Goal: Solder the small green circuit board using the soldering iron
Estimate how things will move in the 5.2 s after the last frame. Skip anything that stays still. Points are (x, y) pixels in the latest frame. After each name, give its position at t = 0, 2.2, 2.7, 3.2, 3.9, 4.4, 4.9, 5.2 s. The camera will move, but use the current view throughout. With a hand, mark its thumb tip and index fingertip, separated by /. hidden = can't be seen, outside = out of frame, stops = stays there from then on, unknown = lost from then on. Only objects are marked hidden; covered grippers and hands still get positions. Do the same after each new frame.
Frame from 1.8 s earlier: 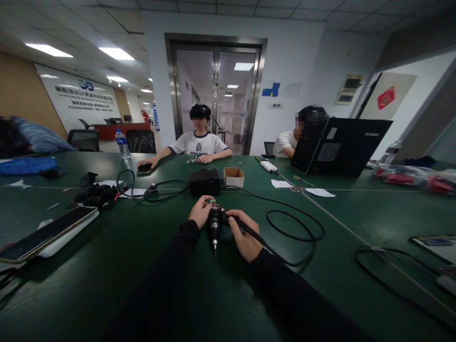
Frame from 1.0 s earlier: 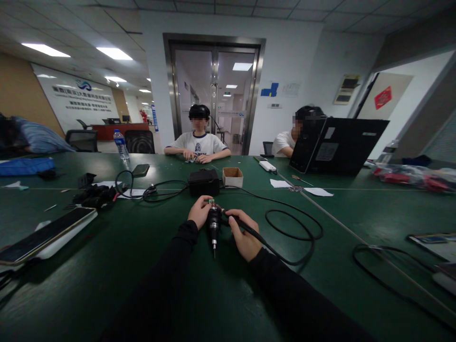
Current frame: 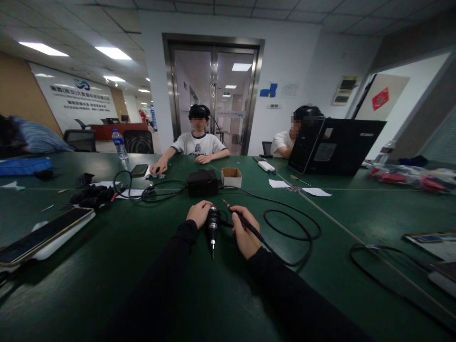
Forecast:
black electric screwdriver: (213, 225) hidden (123, 256) (202, 230) (214, 227) stops

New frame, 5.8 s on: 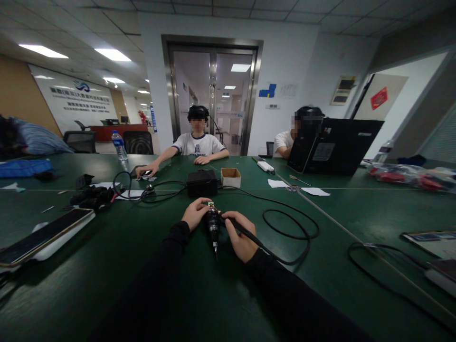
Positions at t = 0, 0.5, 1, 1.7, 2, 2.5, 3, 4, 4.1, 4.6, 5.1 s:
left hand: (211, 207)/(211, 202) (211, 207)/(211, 202) (211, 207)/(211, 202) (211, 206)/(211, 202) (210, 206)/(211, 202) (211, 206)/(211, 201) (212, 205)/(210, 202) (211, 206)/(211, 202) (211, 206)/(211, 202) (208, 207)/(211, 203) (220, 226)/(213, 210)

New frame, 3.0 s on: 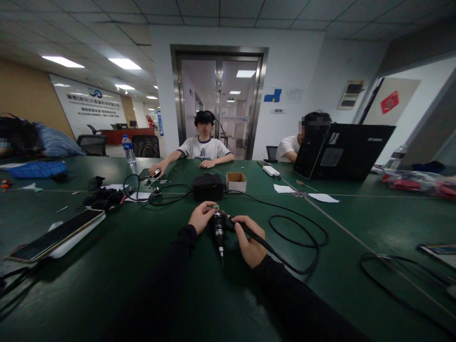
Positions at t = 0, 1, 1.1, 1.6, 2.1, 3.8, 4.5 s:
black electric screwdriver: (219, 231) (220, 230) (219, 230) (219, 231) (220, 234) (117, 276) (219, 231)
left hand: (218, 210)/(216, 206) (217, 210)/(217, 206) (217, 210)/(217, 206) (214, 211)/(217, 207) (226, 231)/(219, 215) (127, 270)/(135, 244) (229, 231)/(219, 211)

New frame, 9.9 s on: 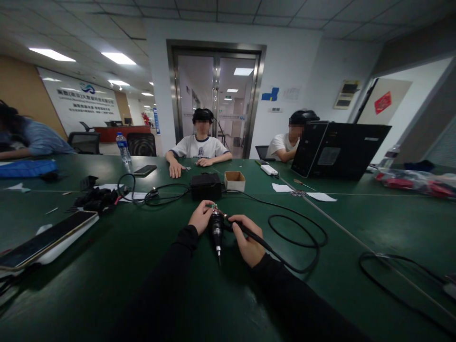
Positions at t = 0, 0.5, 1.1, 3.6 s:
black electric screwdriver: (217, 230) (217, 233) (217, 234) (175, 251)
left hand: (213, 209)/(214, 205) (211, 210)/(214, 209) (212, 209)/(214, 213) (188, 248)/(180, 228)

